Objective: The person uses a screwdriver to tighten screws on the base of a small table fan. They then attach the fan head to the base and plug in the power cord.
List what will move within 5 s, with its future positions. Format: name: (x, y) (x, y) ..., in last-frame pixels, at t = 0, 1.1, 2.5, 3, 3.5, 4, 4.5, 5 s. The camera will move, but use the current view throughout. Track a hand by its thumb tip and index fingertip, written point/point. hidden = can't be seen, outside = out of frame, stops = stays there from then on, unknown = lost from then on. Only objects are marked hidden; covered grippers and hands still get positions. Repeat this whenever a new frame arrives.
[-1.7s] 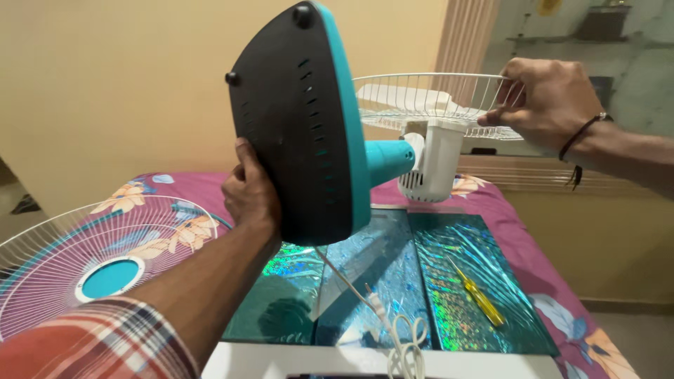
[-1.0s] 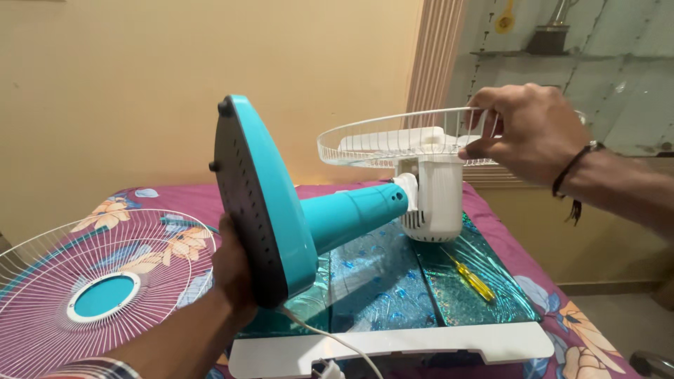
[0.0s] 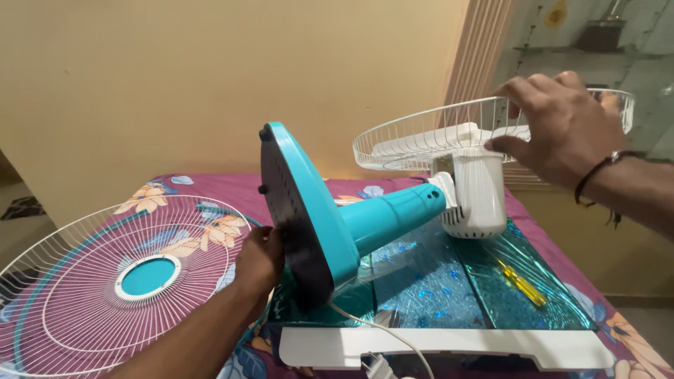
teal and white table fan: (405, 208) (391, 213) (393, 218) (397, 215) (393, 214) (382, 216) (393, 213) (396, 212)
yellow-handled screwdriver: (518, 282) (518, 282) (518, 282) (518, 282) (518, 282) (518, 282) (523, 291) (547, 298)
left hand: (277, 227)/(277, 231) (308, 207)/(274, 184) (361, 250)/(359, 215) (359, 249)/(361, 206) (370, 253)/(360, 204) (391, 245)/(365, 193) (450, 231)/(411, 192) (455, 231)/(422, 197)
right hand: (488, 148)/(501, 98) (503, 136)/(522, 93) (516, 132)/(524, 85) (526, 137)/(535, 81) (532, 152)/(529, 96) (553, 242)/(575, 225) (520, 303)/(523, 290) (549, 313)/(547, 302)

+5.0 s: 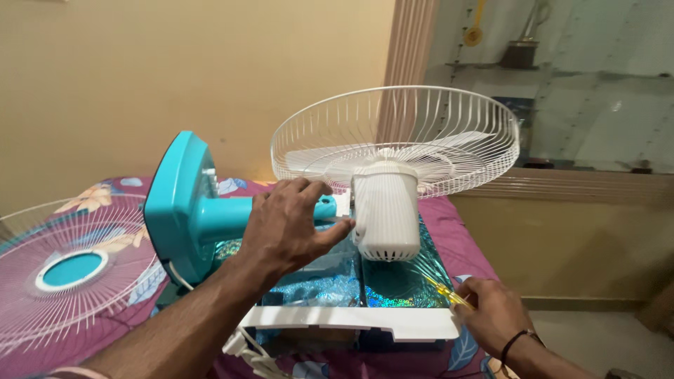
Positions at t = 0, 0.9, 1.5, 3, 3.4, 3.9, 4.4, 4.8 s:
yellow-handled screwdriver: (447, 292) (448, 364) outside outside stops
bolt with white plastic knob: hidden hidden hidden outside outside outside outside (510, 314)
left hand: (347, 227)/(324, 195) (406, 308)/(401, 292) outside (441, 339)/(439, 327) (449, 273)/(441, 269) (435, 313)/(417, 305) (311, 201)/(283, 195) (308, 214)/(301, 203)
right hand: (457, 307)/(459, 297) (458, 378)/outside outside outside/(540, 373) (521, 368)/(512, 345) (501, 378)/(480, 350) outside (510, 313)/(515, 309)

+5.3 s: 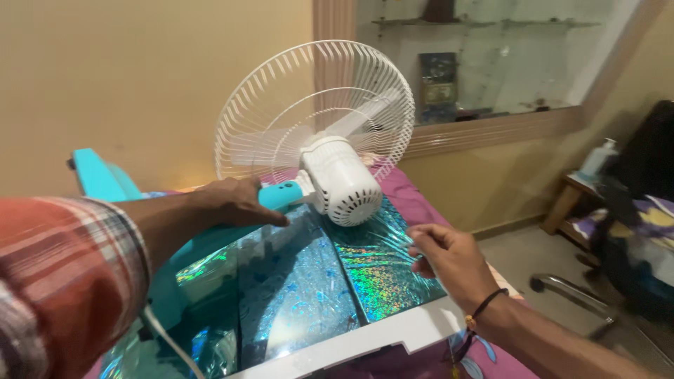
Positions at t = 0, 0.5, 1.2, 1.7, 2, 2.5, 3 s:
teal and white table fan: (269, 198) (267, 196) (266, 198) (287, 191) (296, 184) (286, 173) (266, 197)
bolt with white plastic knob: (409, 240) (414, 126) (362, 18) (381, 13) (385, 10) (399, 36) (439, 47)
left hand: (283, 222)/(254, 193) (283, 226)/(255, 212) (274, 230)/(250, 208) (272, 231)/(248, 196) (262, 234)/(243, 197) (264, 234)/(246, 193) (275, 245)/(252, 205)
right hand: (418, 237)/(410, 236) (401, 129)/(410, 142) (340, 66)/(365, 38) (363, 82)/(379, 35) (366, 90)/(386, 38) (374, 107)/(394, 47) (401, 117)/(424, 65)

